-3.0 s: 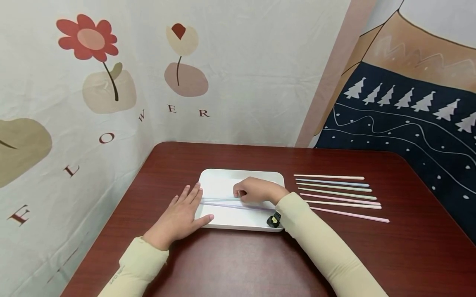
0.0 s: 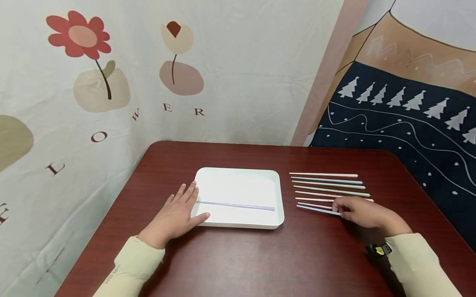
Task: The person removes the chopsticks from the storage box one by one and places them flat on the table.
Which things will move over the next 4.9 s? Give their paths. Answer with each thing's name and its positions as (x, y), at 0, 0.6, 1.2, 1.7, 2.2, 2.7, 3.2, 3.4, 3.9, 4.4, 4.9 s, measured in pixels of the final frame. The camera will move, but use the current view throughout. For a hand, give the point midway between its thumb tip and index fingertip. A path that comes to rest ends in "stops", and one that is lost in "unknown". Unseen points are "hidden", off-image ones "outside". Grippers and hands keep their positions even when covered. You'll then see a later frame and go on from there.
lavender chopstick: (236, 205) (236, 205) (236, 205) (236, 205) (236, 205) (236, 205) (236, 205) (236, 205) (236, 204) (234, 201) (235, 194)
right hand: (331, 215) (332, 212) (331, 212) (311, 200) (264, 189) (232, 194) (223, 204) (223, 206) (223, 205) (223, 201) (226, 195)

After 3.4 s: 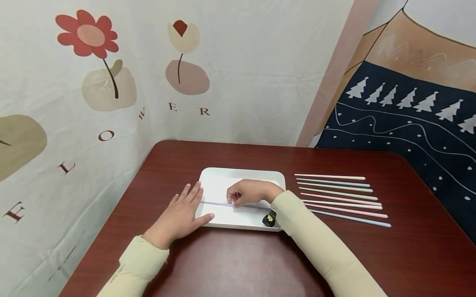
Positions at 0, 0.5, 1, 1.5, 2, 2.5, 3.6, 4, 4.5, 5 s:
lavender chopstick: (241, 205) (241, 205) (239, 201) (240, 195) (246, 191) (271, 189) (337, 211) (346, 222) stops
right hand: (227, 206) (228, 205) (228, 201) (230, 195) (237, 190) (259, 189) (324, 212) (332, 221) stops

